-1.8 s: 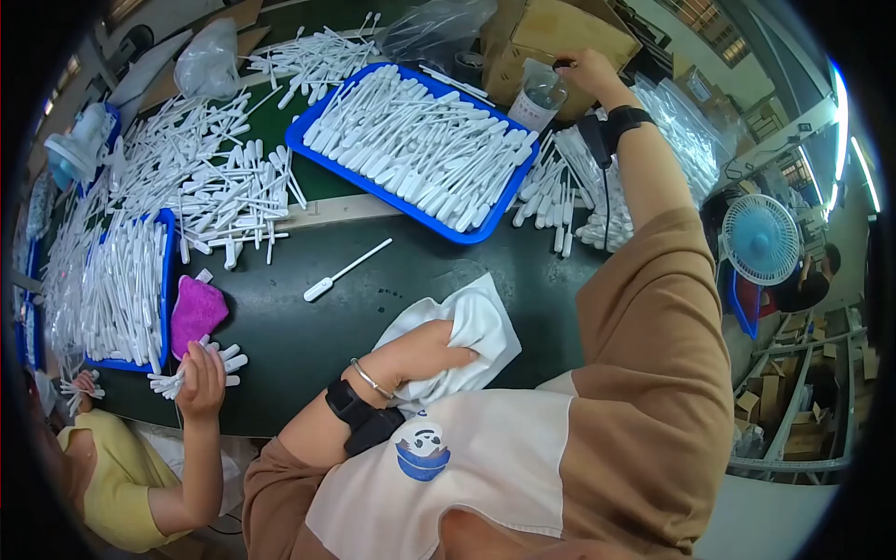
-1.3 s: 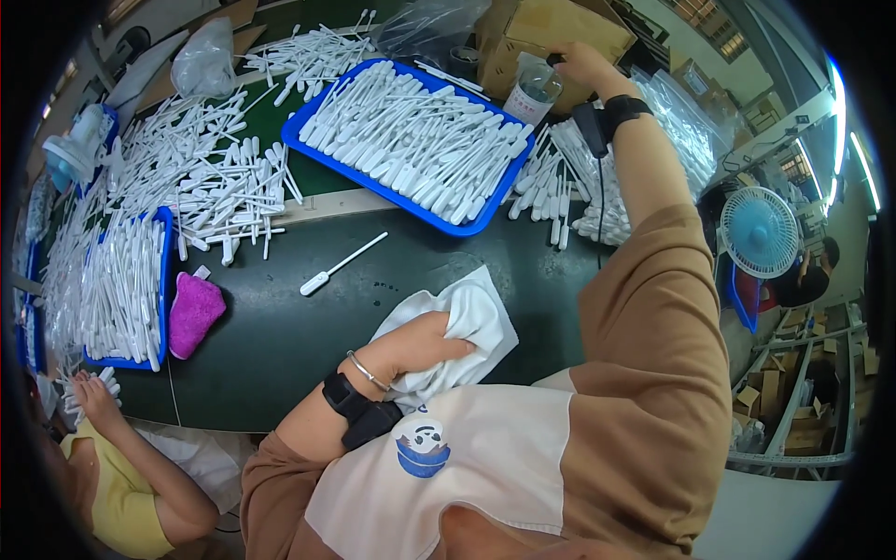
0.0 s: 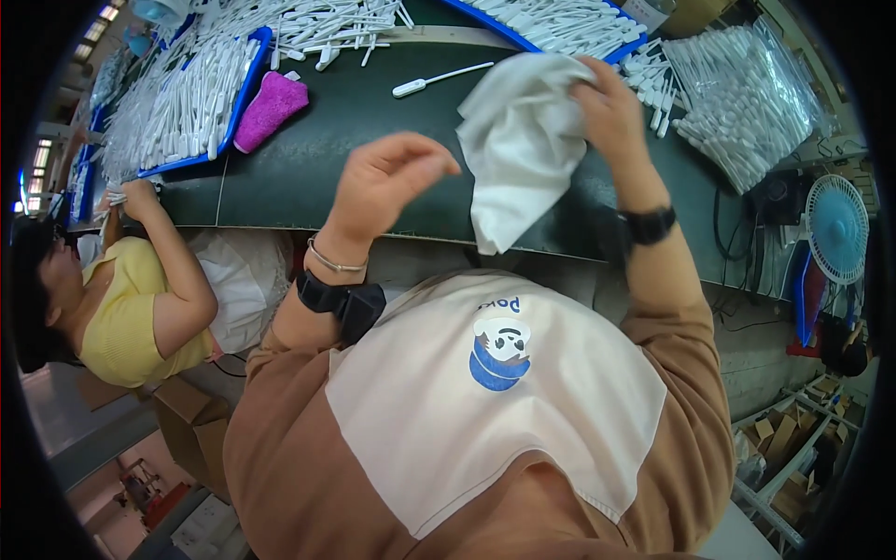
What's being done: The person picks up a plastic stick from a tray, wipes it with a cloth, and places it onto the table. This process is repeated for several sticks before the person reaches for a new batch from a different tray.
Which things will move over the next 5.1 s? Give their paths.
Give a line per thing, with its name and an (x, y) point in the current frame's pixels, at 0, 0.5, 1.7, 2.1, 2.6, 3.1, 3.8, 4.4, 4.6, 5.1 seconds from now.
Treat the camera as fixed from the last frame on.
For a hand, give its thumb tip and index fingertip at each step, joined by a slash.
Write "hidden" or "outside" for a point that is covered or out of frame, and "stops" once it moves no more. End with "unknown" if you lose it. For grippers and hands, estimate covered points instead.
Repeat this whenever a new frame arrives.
white wiping cloth: (521, 143) (516, 184) (504, 126) (485, 153) (479, 158) (470, 131) (517, 168) (495, 172) (498, 179) (497, 156)
white plastic stick: hidden hidden hidden hidden hidden hidden hidden (478, 87) (492, 85) (493, 74)
left hand: (445, 169)/(456, 158) (385, 96)/(407, 94) (509, 120)/(519, 79) (430, 124)/(442, 90) (459, 110)/(486, 98) (538, 169)/(543, 127) (329, 57)/(313, 61) (449, 137)/(454, 139) (472, 131)/(475, 130) (473, 122)/(470, 115)
right hand: (572, 91)/(565, 68) (507, 143)/(494, 114) (552, 82)/(533, 65) (561, 122)/(531, 84) (558, 88)/(546, 73) (533, 97)/(493, 100) (563, 87)/(542, 92) (536, 90)/(510, 87) (536, 106)/(502, 93) (543, 108)/(516, 78)

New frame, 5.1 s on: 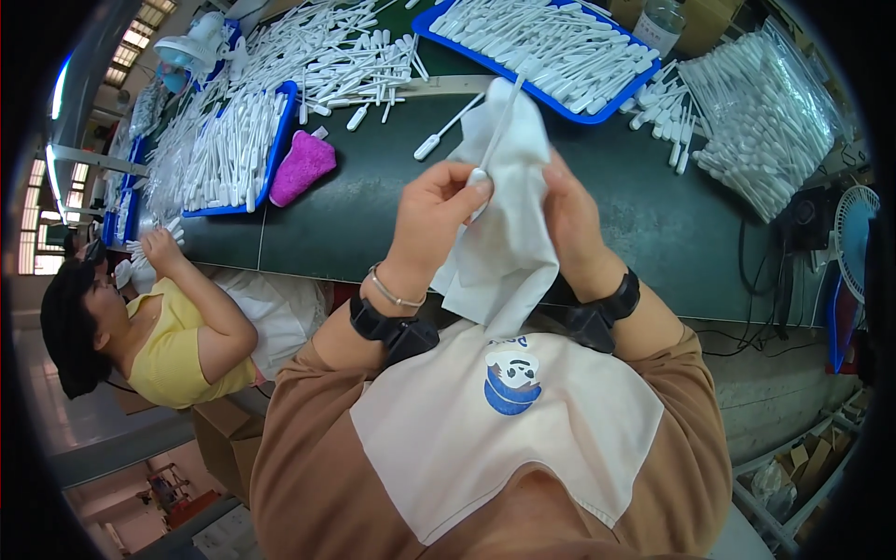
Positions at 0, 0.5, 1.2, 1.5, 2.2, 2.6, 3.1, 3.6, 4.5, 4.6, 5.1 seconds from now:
white wiping cloth: (504, 217) (525, 197) (524, 211) (519, 212) (528, 171) (537, 181) (514, 192) (501, 216) (509, 233) (504, 222) (503, 225)
white plastic stick: (497, 133) (530, 181) (503, 170) (498, 150) (498, 77) (535, 199) (511, 181) (443, 124) (457, 137) (440, 125) (432, 116)
left hand: (480, 184)/(479, 176) (503, 215)/(505, 209) (462, 177)/(485, 184) (453, 177)/(473, 177) (476, 106)/(489, 113) (523, 210)/(525, 199) (487, 158)/(493, 154) (409, 110)/(424, 111) (467, 144)/(480, 141) (436, 122)/(451, 118) (430, 105)/(441, 94)
right hand: (546, 166)/(520, 135) (553, 134)/(544, 130) (559, 143)/(529, 135) (559, 131)/(534, 122) (561, 123)/(538, 116) (574, 127)/(553, 123) (531, 147)/(513, 141) (515, 159)/(488, 160) (515, 156)/(498, 172) (519, 149)/(501, 162) (514, 165)/(500, 176)

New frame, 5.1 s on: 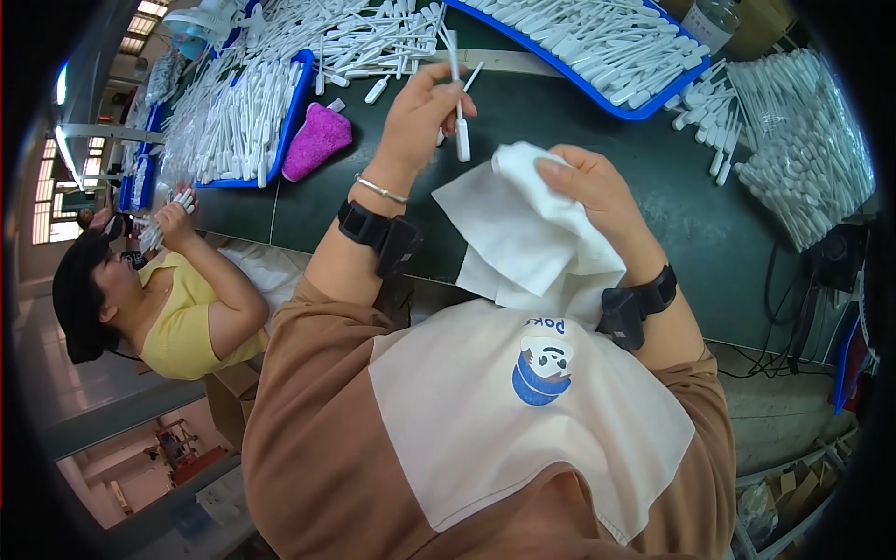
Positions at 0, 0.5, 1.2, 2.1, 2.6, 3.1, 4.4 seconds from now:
white wiping cloth: (528, 227) (514, 241) (515, 249) (514, 242) (520, 211) (494, 209) (533, 197)
white plastic stick: (469, 84) (464, 91) (486, 110) (514, 103) stops
white plastic stick: (458, 98) (546, 130) stops
white plastic stick: hidden hidden hidden (365, 80) (478, 146) (498, 128) (517, 211)
left hand: (457, 85)/(470, 73) (465, 100)/(456, 93) (471, 135)/(465, 126) (356, 83)/(359, 72) (445, 171)/(439, 156) (477, 173)/(485, 169) (492, 206)/(509, 208)
right hand: (546, 162)/(529, 171) (507, 210)/(507, 218) (503, 219)/(500, 224) (526, 184)/(515, 199) (571, 137)/(546, 126) (527, 178)/(507, 139) (562, 150)/(537, 150)

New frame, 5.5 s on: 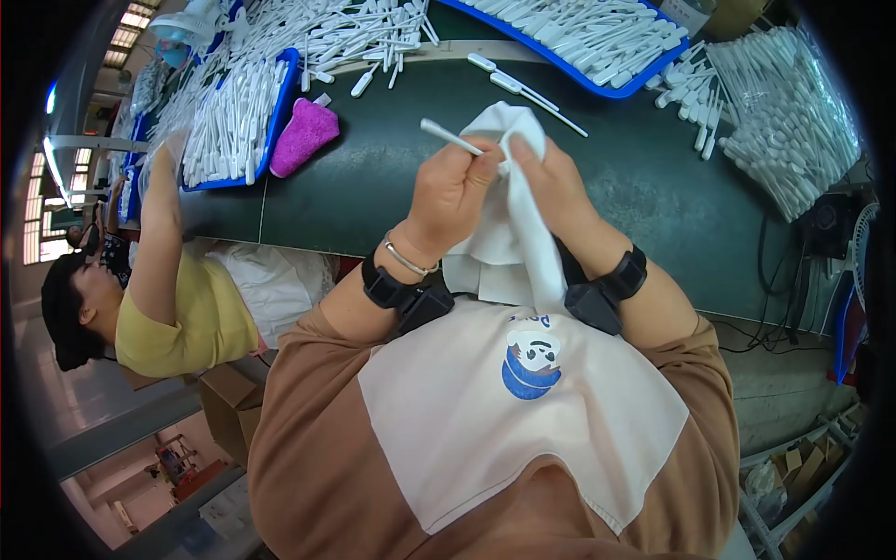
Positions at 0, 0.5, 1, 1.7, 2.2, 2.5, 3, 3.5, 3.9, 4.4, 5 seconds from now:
white wiping cloth: (507, 213) (502, 199) (467, 237) (473, 231) (476, 213) (484, 182) (486, 185) (513, 182) (506, 205) (499, 226) (496, 215)
white plastic stick: (469, 147) (487, 200) (517, 90) (536, 114) stops
white plastic stick: hidden hidden hidden hidden (329, 49) (481, 144) (514, 137) (500, 205) (523, 133) (474, 138) (444, 131)
left hand: (495, 155)/(497, 160) (471, 213)/(460, 208) (519, 97)/(520, 81) (377, 44)/(377, 33) (337, 72)/(343, 63) (452, 169)/(473, 169) (488, 198)/(487, 200) (491, 220)/(491, 218) (492, 192)/(502, 198) (461, 157)/(467, 144) (432, 120)/(441, 127)
right hand: (518, 137)/(505, 141) (513, 142)/(497, 148) (478, 203)/(472, 204) (483, 194)/(473, 197) (503, 160)/(484, 160) (514, 144)/(487, 141) (488, 175)/(473, 170) (549, 124)/(521, 132) (507, 156)/(481, 170) (491, 179)/(480, 165) (492, 178)/(473, 175)

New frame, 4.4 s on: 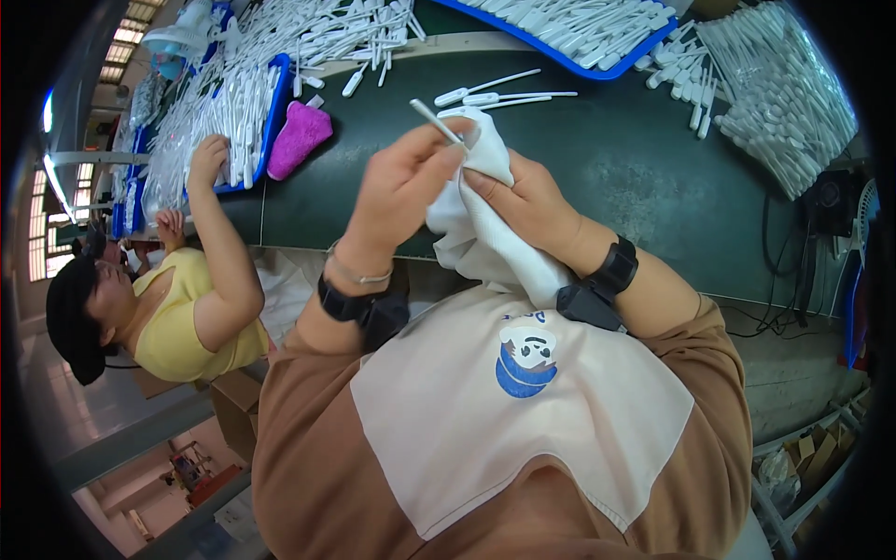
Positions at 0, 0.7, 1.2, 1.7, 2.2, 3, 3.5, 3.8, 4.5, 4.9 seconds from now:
white wiping cloth: (487, 217) (483, 207) (477, 241) (480, 212) (487, 203) (487, 206) (514, 164) (503, 178) (510, 206) (520, 219)
white plastic stick: (445, 129) (405, 123) (401, 126) (461, 87) (433, 127) stops
white plastic stick: hidden hidden hidden hidden hidden (450, 131) (502, 190) (483, 196) (461, 118) (495, 134)
left hand: (442, 150)/(449, 138) (410, 117)/(421, 123) (420, 125)/(420, 132) (498, 97)/(489, 96) (357, 70)/(350, 68) (449, 178)/(454, 181) (497, 202)/(495, 201) (485, 174)/(495, 181) (428, 162)/(446, 153) (471, 172)/(491, 151)
right hand: (475, 171)/(464, 158) (475, 169)/(458, 169) (458, 213)/(454, 209) (492, 175)/(465, 154) (497, 149)/(477, 130) (489, 153)/(473, 133) (541, 100)/(524, 101) (503, 135)/(484, 137) (507, 124)/(492, 114) (500, 144)/(484, 138)

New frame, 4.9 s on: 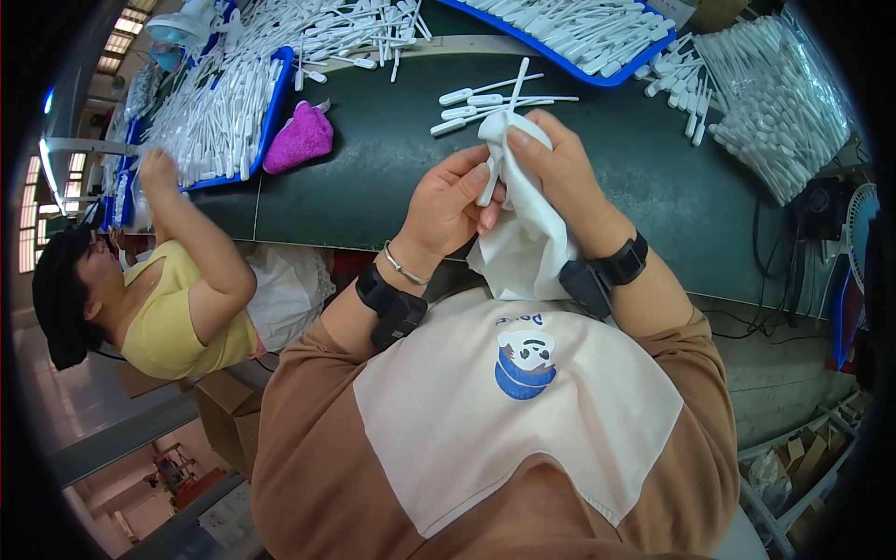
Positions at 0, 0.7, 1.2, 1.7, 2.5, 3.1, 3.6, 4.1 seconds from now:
white wiping cloth: (524, 217) (506, 221) (506, 195) (506, 169) (496, 213) (494, 214) (501, 216) (507, 218)
white plastic stick: (503, 133) (455, 108) (518, 114) (521, 127) (472, 112) (440, 99) (461, 144) (508, 95)
left hand: (478, 168)/(498, 150) (424, 160)/(447, 143) (510, 167)/(502, 163) (495, 169)/(505, 171) (489, 121)/(493, 123) (445, 92)/(454, 108) (466, 106)/(473, 121) (493, 103)/(491, 95)
right hand: (508, 143)/(490, 137) (527, 164)/(499, 145) (511, 133)/(494, 120) (532, 119)/(523, 92) (492, 157)/(497, 134) (490, 157)/(485, 121) (501, 147)/(488, 136) (508, 147)/(512, 138)

